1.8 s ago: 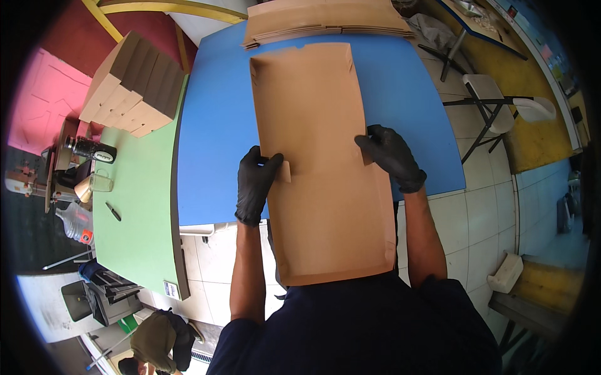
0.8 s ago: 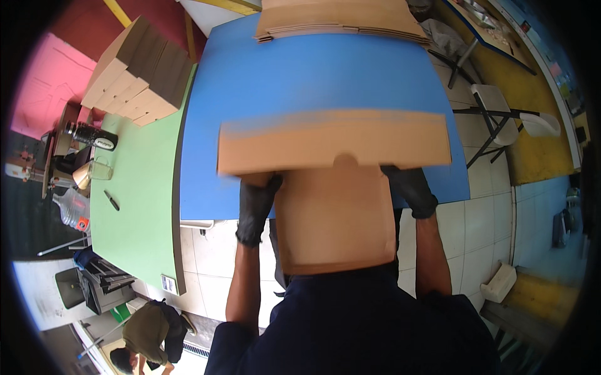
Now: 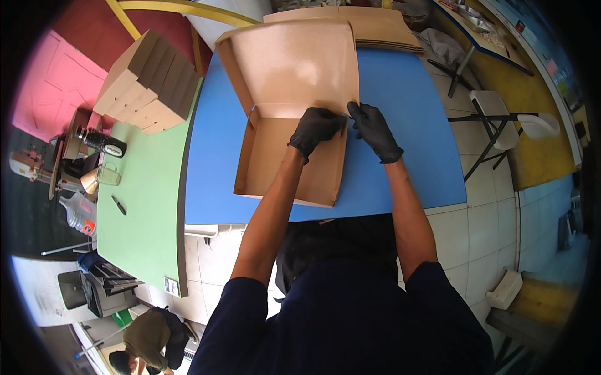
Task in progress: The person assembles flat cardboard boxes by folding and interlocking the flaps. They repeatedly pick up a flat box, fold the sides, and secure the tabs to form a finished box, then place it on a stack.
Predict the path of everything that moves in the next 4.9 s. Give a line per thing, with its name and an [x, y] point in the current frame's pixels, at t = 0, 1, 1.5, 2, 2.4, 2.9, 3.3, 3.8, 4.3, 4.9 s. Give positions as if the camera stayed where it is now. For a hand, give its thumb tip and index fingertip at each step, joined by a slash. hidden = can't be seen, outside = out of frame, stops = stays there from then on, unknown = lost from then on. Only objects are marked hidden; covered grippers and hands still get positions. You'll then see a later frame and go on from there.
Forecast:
brown cardboard box: [295, 114] [289, 117] [291, 115] [290, 115] [315, 113] [322, 110] [329, 100] [335, 105] stops
left hand: [343, 120]/[339, 124] [327, 128]/[328, 128] [332, 119]/[335, 122] [337, 128]/[336, 131] [269, 132]/[258, 131] [297, 135]/[282, 127] [293, 140]/[280, 127] [285, 138]/[282, 132] stops
right hand: [346, 110]/[346, 109] [345, 125]/[346, 114] [342, 122]/[344, 110] [342, 151]/[347, 136] [375, 120]/[375, 113] [324, 120]/[327, 119] [280, 133]/[291, 131] [286, 134]/[292, 138] [288, 132]/[290, 138] [289, 131]/[294, 132]

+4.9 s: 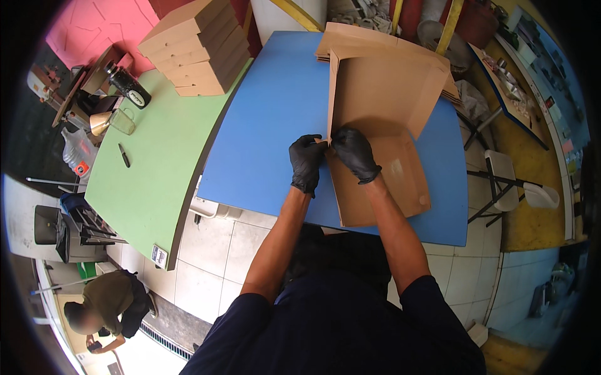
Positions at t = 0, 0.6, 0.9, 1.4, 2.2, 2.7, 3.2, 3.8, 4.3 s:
brown cardboard box: [379, 131] [378, 129] [380, 132] [381, 132] [372, 133] [367, 135] [369, 134] [364, 160] [361, 150]
left hand: [326, 143]/[322, 137] [327, 143]/[323, 140] [328, 144]/[323, 139] [331, 144]/[327, 141] [320, 145]/[313, 138] [329, 150]/[306, 124] [307, 134]/[313, 121] [319, 202]/[312, 173] [319, 192]/[311, 169]
right hand: [329, 138]/[333, 141] [331, 137]/[332, 138] [336, 140]/[335, 140] [337, 138]/[335, 138] [328, 142]/[328, 144] [325, 143]/[327, 144] [416, 121]/[415, 118] [398, 209]/[408, 178] [388, 204]/[390, 184]

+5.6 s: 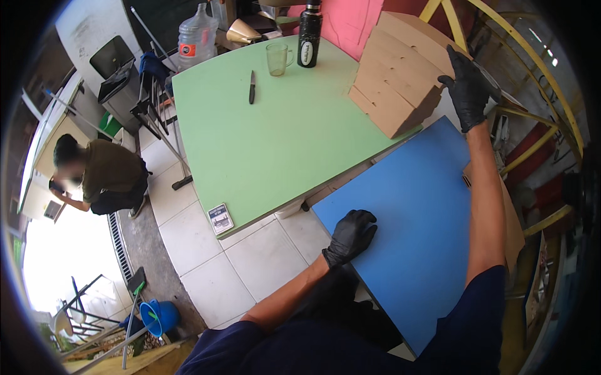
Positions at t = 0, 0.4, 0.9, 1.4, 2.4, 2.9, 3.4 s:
brown cardboard box: [441, 49] [428, 44] stops
left hand: [373, 228]/[372, 220] [373, 231]/[373, 221] [252, 189]/[235, 169] [256, 255]/[258, 254] unknown
right hand: [444, 72]/[449, 41] [442, 167]/[455, 149] [437, 250]/[448, 237] [445, 248]/[457, 237] [494, 213]/[491, 213] [486, 215]/[484, 213] [486, 211]/[484, 206]

